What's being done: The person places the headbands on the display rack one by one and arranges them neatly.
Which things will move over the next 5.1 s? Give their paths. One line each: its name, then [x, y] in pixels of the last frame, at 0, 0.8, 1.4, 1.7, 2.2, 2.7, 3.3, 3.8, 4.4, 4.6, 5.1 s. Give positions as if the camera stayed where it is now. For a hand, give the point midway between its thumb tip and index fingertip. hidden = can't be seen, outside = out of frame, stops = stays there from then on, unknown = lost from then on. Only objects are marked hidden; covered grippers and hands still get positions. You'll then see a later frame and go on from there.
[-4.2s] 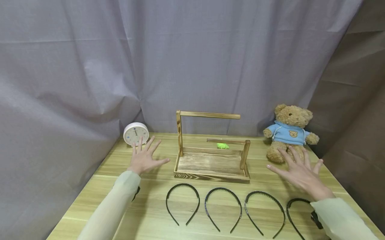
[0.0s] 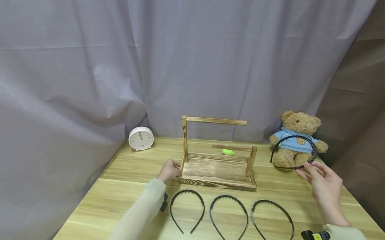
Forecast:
dark beaded toothed headband: [301, 137] [290, 124] [274, 118] [268, 117] [260, 115] [249, 114] [235, 115] [227, 114] [217, 114] [213, 116] [207, 117]
right hand: [310, 162] [294, 149] [278, 143] [272, 141] [264, 138] [252, 136] [239, 136] [231, 135] [221, 135] [218, 136] [213, 138]

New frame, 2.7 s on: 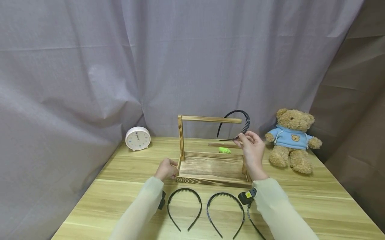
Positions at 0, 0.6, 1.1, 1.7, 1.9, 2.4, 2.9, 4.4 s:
dark beaded toothed headband: [243, 112] [230, 113] [222, 113] [212, 113] [208, 114] [203, 116] [198, 115] [192, 121]
right hand: [247, 134] [234, 134] [226, 134] [217, 134] [214, 135] [209, 136] [204, 135] [201, 139]

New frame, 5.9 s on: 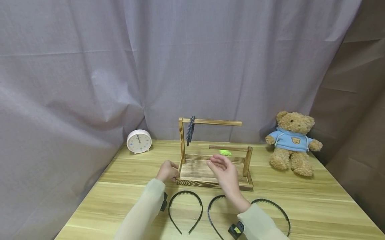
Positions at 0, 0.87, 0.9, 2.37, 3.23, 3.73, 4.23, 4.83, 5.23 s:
silver beaded toothed headband: [265, 201] [265, 201] [265, 201] [265, 201] [263, 199] [265, 200] [267, 190] [270, 177] [275, 166]
right hand: [217, 159] [239, 164] [240, 164] [273, 187] [290, 216] [292, 219] unknown

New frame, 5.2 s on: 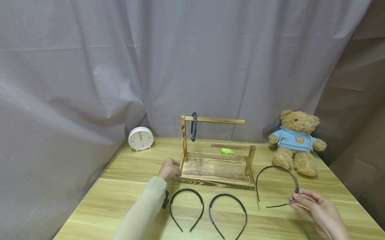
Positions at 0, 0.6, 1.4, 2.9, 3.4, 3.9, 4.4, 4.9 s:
silver beaded toothed headband: [280, 167] [286, 154] [286, 139] [276, 117] [271, 112] [265, 110] [254, 109] [245, 111]
right hand: [298, 193] [298, 178] [296, 162] [282, 141] [275, 136] [268, 134] [258, 132] [248, 132]

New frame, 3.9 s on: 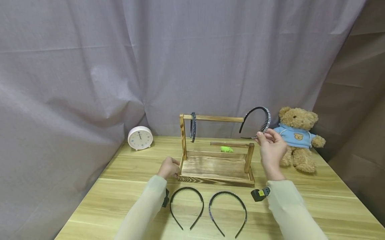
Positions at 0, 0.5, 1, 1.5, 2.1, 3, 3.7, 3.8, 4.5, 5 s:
silver beaded toothed headband: [263, 108] [253, 107] [243, 109] [232, 110] [223, 112] [210, 116] [204, 117] [204, 117] [202, 120] [202, 120]
right hand: [266, 131] [256, 129] [247, 130] [237, 131] [228, 133] [216, 135] [209, 135] [209, 136] [216, 146] [223, 161]

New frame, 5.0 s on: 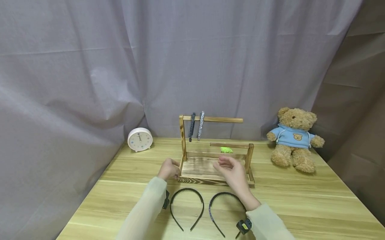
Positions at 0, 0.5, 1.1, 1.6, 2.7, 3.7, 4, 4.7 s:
purple beaded toothed headband: [226, 193] [226, 193] [226, 193] [227, 192] [225, 180] [222, 159] [221, 154] [217, 145]
right hand: [223, 161] [234, 181] [248, 204] [250, 207] [247, 194] [241, 177] [238, 173] [232, 163]

